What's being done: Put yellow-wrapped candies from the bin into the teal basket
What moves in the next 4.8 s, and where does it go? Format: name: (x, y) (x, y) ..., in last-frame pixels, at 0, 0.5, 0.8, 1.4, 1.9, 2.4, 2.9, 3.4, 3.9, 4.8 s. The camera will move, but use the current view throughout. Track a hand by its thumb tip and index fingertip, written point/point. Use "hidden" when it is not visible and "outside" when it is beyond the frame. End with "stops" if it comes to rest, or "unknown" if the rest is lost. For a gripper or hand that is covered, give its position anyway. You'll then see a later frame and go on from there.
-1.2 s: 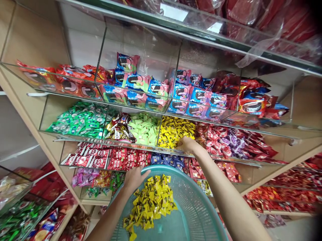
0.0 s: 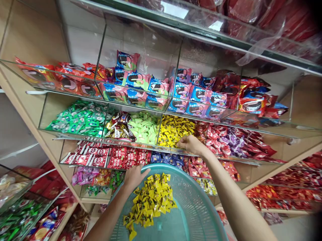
yellow-wrapped candy: (178, 145) (165, 159) (163, 166) (165, 171) (163, 179) hidden hidden hidden hidden hidden
right hand: (178, 144)/(178, 146) (164, 161)/(161, 156) (162, 169)/(158, 163) (164, 173)/(162, 169) (167, 181)/(163, 178) (162, 182)/(159, 178) (176, 142)/(175, 144) (175, 148)/(178, 146) (174, 150)/(177, 145) (174, 150)/(176, 148)

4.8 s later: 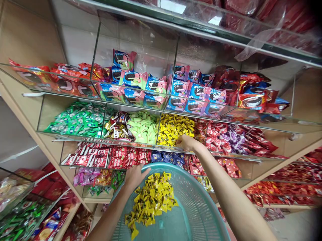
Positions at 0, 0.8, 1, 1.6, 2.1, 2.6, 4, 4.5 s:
yellow-wrapped candy: hidden (164, 152) (159, 162) (157, 171) (156, 172) (156, 172) (154, 173) (156, 178)
right hand: (174, 148)/(176, 147) (165, 153)/(163, 153) (160, 163)/(158, 164) (157, 175)/(152, 165) (158, 176)/(150, 165) (157, 176)/(153, 169) (153, 178)/(151, 171) (157, 183)/(152, 175)

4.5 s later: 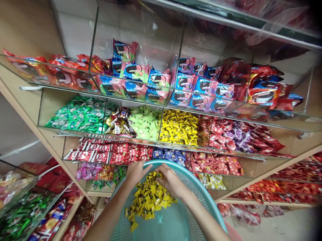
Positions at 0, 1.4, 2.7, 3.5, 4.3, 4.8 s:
yellow-wrapped candy: hidden (183, 137) (171, 149) (165, 159) (161, 160) (162, 165)
right hand: (159, 179)/(154, 172) (184, 136)/(182, 136) (175, 147)/(172, 151) (168, 158)/(166, 159) (166, 161)/(163, 161) (162, 169)/(162, 163)

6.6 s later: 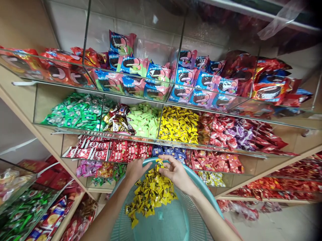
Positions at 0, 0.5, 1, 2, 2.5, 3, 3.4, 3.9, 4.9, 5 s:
yellow-wrapped candy: hidden hidden hidden hidden hidden (183, 134) (177, 140) (172, 152) (164, 163) (162, 162)
right hand: (159, 170)/(159, 159) (162, 173)/(158, 164) (164, 176)/(158, 166) (174, 147)/(170, 142) (182, 139)/(183, 136) (184, 134)/(185, 134) (181, 145)/(179, 140) (172, 155)/(171, 151) (167, 155)/(166, 162) (167, 155)/(165, 161)

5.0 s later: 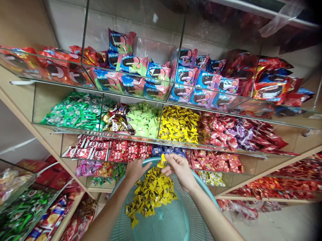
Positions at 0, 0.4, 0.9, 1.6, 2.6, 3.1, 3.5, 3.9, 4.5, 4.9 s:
teal plastic basket: (165, 208) (165, 208) (164, 209) (165, 207) (168, 204) (170, 202) (169, 200) (167, 199) (168, 207) (169, 207)
yellow-wrapped candy: hidden hidden hidden hidden hidden hidden (194, 129) (197, 139) (175, 158) (170, 166)
right hand: (166, 155)/(165, 161) (159, 167)/(158, 156) (162, 168)/(160, 161) (162, 170)/(159, 166) (186, 134)/(187, 135) (188, 134)/(185, 137) (193, 130)/(190, 134) (202, 135)/(198, 136) (182, 153)/(180, 155) (172, 162)/(171, 162)

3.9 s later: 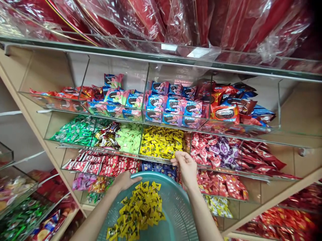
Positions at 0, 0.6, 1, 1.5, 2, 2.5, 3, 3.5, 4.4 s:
teal plastic basket: (149, 222) (148, 230) (150, 230) (150, 228) (150, 226) (154, 225) (155, 226) (153, 227) (151, 231)
yellow-wrapped candy: (174, 156) (153, 174) (155, 183) hidden hidden hidden hidden hidden hidden
yellow-wrapped candy: hidden hidden hidden hidden hidden hidden (165, 149) (161, 156) (153, 180)
right hand: (177, 152)/(176, 153) (159, 170)/(159, 172) (157, 179)/(156, 179) (158, 180)/(156, 182) (157, 169)/(157, 176) (165, 151)/(163, 147) (165, 153)/(164, 148) (160, 160)/(160, 154) (153, 184)/(155, 181)

